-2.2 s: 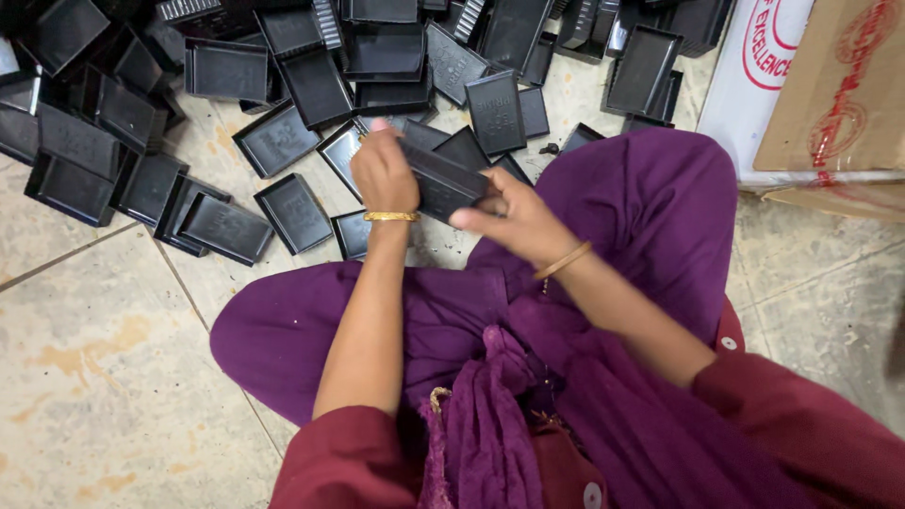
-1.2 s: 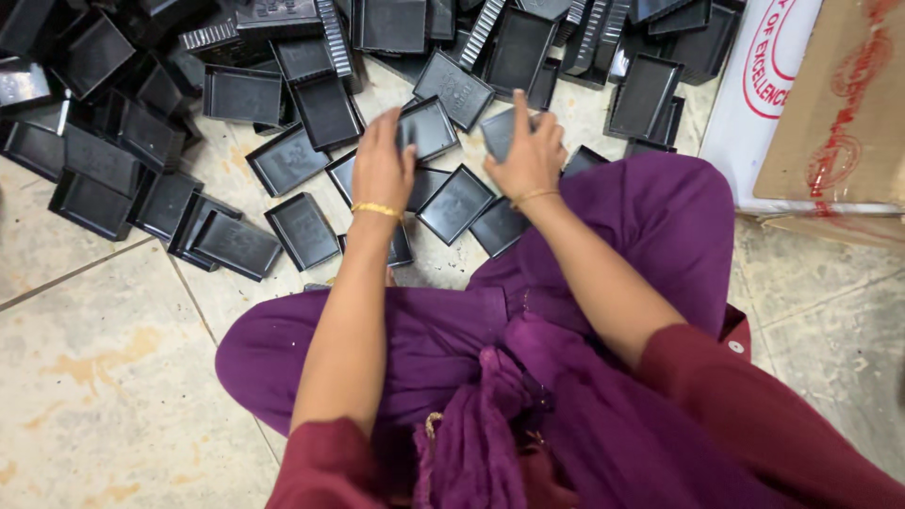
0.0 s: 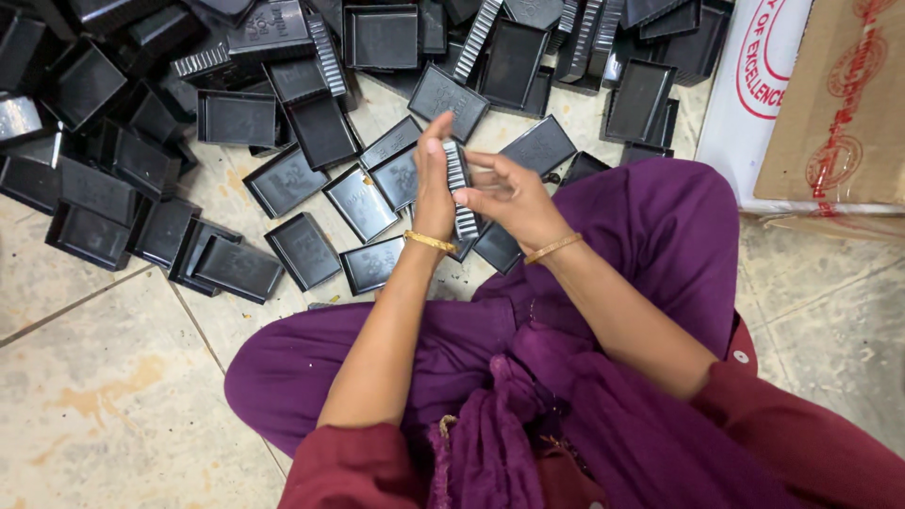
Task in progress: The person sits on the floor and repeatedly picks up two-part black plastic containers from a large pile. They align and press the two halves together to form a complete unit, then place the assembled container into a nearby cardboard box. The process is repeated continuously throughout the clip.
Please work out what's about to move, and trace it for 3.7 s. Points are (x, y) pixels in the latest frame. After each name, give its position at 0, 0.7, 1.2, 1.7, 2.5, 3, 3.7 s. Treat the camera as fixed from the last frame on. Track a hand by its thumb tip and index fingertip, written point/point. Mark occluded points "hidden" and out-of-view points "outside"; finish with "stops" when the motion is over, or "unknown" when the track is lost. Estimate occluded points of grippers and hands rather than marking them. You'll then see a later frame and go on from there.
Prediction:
black plastic container half: (455, 188) outside hidden hidden hidden hidden hidden
black plastic container half: (465, 191) outside hidden hidden hidden hidden hidden
left hand: (426, 140)/(448, 122) (430, 145)/(422, 135) (266, 4)/(254, 10) (279, 5)/outside unknown
right hand: (467, 194)/(466, 158) (897, 81)/(863, 70) outside outside (539, 113)/(522, 96) (545, 130)/(535, 111) (542, 154)/(535, 137)

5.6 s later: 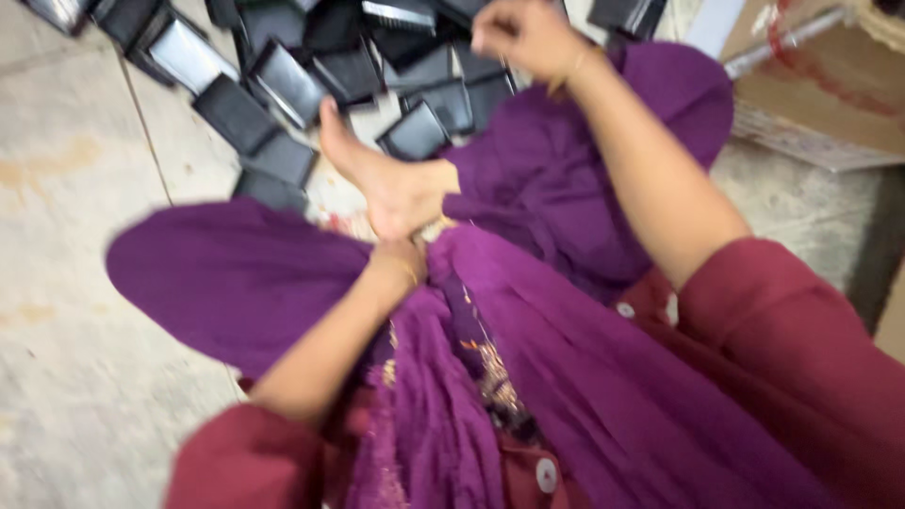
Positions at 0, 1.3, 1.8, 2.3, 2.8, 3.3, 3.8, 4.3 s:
black plastic container half: hidden (307, 106) (358, 131) (399, 120) (427, 143) outside hidden hidden
black plastic container half: hidden (432, 168) (426, 174) (441, 104) (438, 138) outside hidden hidden
black plastic container half: hidden hidden hidden outside outside outside (371, 63) (400, 109)
black plastic container half: hidden hidden (447, 106) (447, 106) (447, 106) (447, 106) (442, 112) (420, 74)
left hand: (421, 252)/(418, 250) (288, 91)/(271, 55) (289, 88)/(343, 75) (351, 65)/(393, 54) (385, 60)/(411, 87) outside (377, 81)/(364, 62) (367, 68)/(367, 61)
right hand: (466, 67)/(468, 44) (435, 174)/(449, 147) (418, 197)/(441, 153) (439, 120)/(456, 71) (435, 136)/(429, 139) outside (460, 156)/(459, 102) (435, 119)/(443, 69)

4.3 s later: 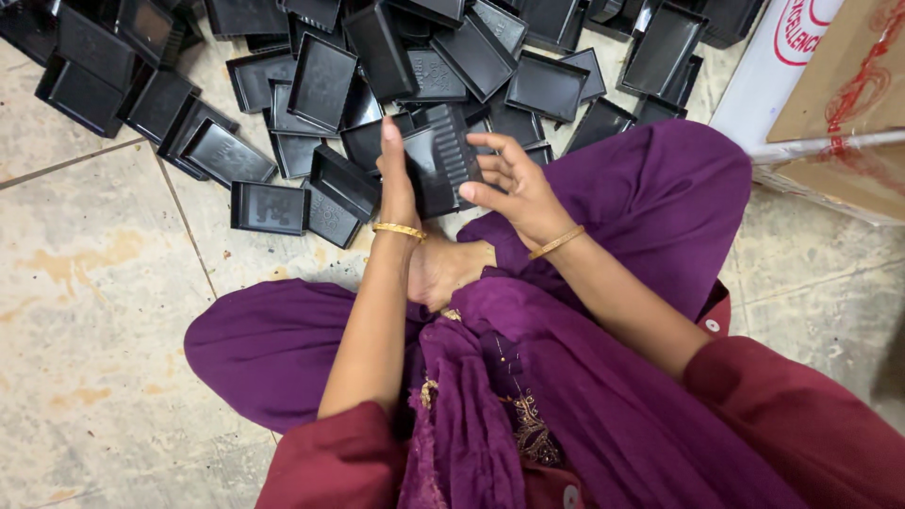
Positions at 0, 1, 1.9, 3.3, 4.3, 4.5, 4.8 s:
black plastic container half: (427, 173) (438, 159) (890, 51) hidden hidden hidden hidden
black plastic container half: (452, 156) (452, 153) (900, 51) hidden hidden hidden hidden
black plastic container half: hidden hidden (471, 133) (459, 171) hidden hidden hidden
black plastic container half: hidden hidden (519, 176) (478, 161) hidden hidden hidden
left hand: (392, 132)/(389, 118) (395, 127)/(423, 98) (485, 143)/(471, 133) (428, 124)/(461, 108) (447, 321)/(429, 309) (447, 324)/(452, 307) (446, 319)/(441, 306)
right hand: (467, 193)/(471, 139) (462, 192)/(473, 149) (863, 97)/(831, 68) (473, 195)/(492, 137) outside (587, 224)/(587, 212) (503, 307)/(519, 295)

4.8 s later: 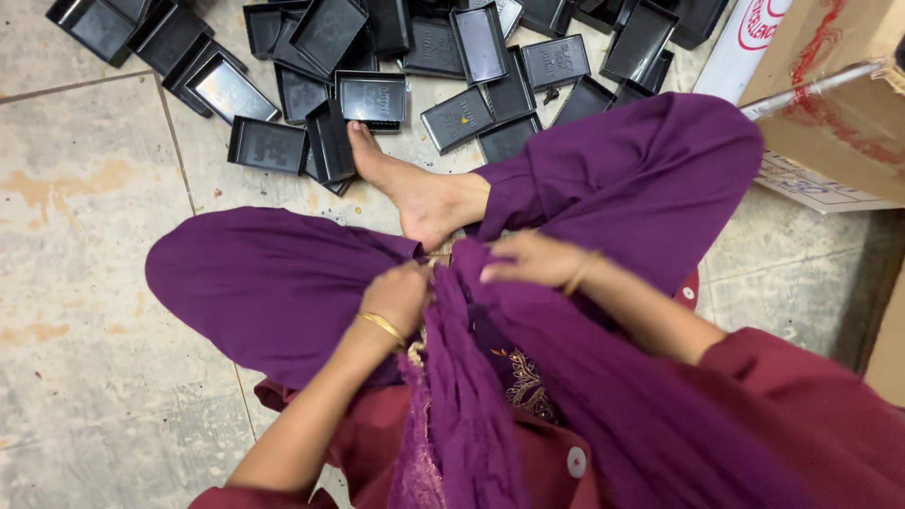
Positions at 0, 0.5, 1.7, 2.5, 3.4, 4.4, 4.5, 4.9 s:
black plastic container half: hidden hidden (411, 105) (447, 117) (751, 27) hidden hidden hidden
black plastic container half: (478, 42) (478, 42) (492, 23) (463, 85) outside hidden hidden hidden
black plastic container half: hidden hidden hidden hidden (411, 69) (394, 140) (411, 139) (444, 144)
black plastic container half: hidden hidden hidden hidden (454, 82) (453, 79) (445, 113) (454, 140)
left hand: (430, 289)/(425, 276) (337, 246)/(344, 223) (400, 90)/(394, 69) (403, 79)/(437, 70) (457, 105)/(427, 52) (340, 94)/(382, 86) (364, 93)/(404, 88) (414, 90)/(440, 92)
right hand: (486, 275)/(501, 267) (539, 197)/(549, 129) (511, 90)/(513, 53) (459, 161)/(474, 111) (778, 73)/(754, 62) (458, 118)/(465, 60) (456, 128)/(459, 80) (468, 146)/(455, 132)

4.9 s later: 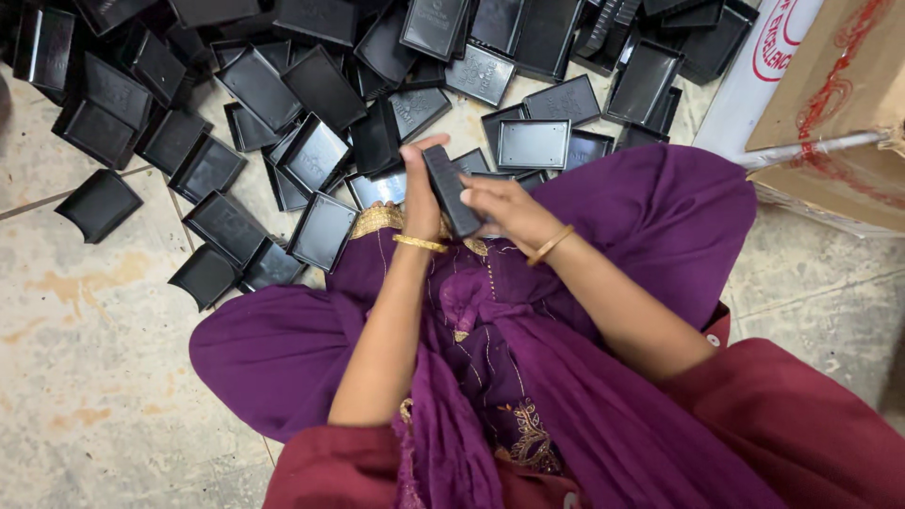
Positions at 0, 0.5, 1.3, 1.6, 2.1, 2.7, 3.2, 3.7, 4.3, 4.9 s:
black plastic container half: (445, 192) (690, 110) hidden hidden hidden hidden hidden hidden hidden hidden
black plastic container half: (455, 189) (699, 107) hidden hidden hidden hidden hidden hidden hidden hidden
black plastic container half: (379, 188) (394, 177) (450, 187) (459, 176) (457, 196) hidden hidden hidden hidden hidden
black plastic container half: (533, 143) (533, 143) (477, 178) (480, 174) (465, 204) hidden hidden hidden hidden hidden
black plastic container half: hidden hidden hidden hidden (466, 164) (455, 165) (443, 199) (467, 214) (452, 213) (591, 100)
black plastic container half: hidden hidden hidden hidden hidden (492, 214) (485, 158) (497, 172) (462, 209) (607, 88)
black plastic container half: (375, 137) (375, 137) (375, 137) (375, 137) (375, 137) (375, 137) (375, 137) (375, 137) (375, 137) (390, 121)
left hand: (410, 146)/(438, 138) (388, 163)/(372, 162) (418, 145)/(453, 136) (428, 148)/(459, 123) (397, 137)/(418, 161) (450, 206)/(442, 132) (392, 158)/(436, 159) (451, 170)/(472, 160) (409, 143)/(447, 161) (410, 102)/(399, 116)
right hand: (470, 196)/(456, 177) (688, 115)/(681, 116) (474, 206)/(496, 165) (459, 213)/(491, 161) (473, 221)/(494, 205) (495, 179)/(537, 136) (502, 171)/(509, 131) (495, 188)/(511, 195) (473, 218)/(463, 198) (616, 149)/(642, 149)

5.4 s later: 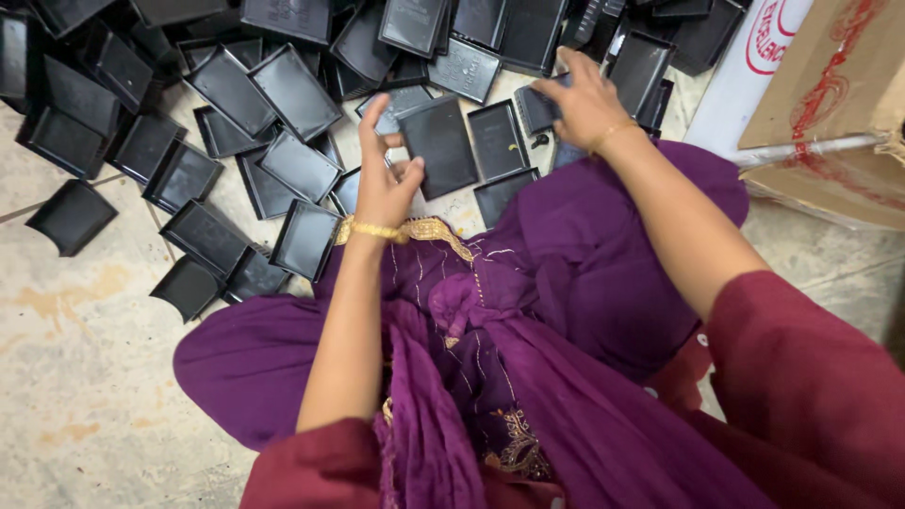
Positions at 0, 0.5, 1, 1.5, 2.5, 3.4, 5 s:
black plastic container half: (438, 146) (416, 178) (448, 188) (455, 219) (765, 59) hidden hidden
black plastic container half: (543, 103) (539, 91) (464, 182) (469, 211) (774, 56) hidden hidden
black plastic container half: (296, 92) (296, 92) (296, 92) (296, 92) (298, 88) (358, 180) hidden
black plastic container half: (498, 139) (498, 139) (498, 139) (498, 139) (498, 139) (479, 144) hidden
left hand: (418, 165)/(382, 103) (353, 139)/(404, 120) (403, 139)/(444, 119) (434, 147)/(431, 171) (300, 62)/(278, 69) (289, 156)/(334, 126) (356, 145)/(340, 130)
right hand: (562, 125)/(537, 78) (520, 129)/(545, 67) (460, 181)/(457, 147) (468, 183)/(449, 207) (792, 96)/(753, 77) (490, 172)/(512, 145) (546, 156)/(544, 139)

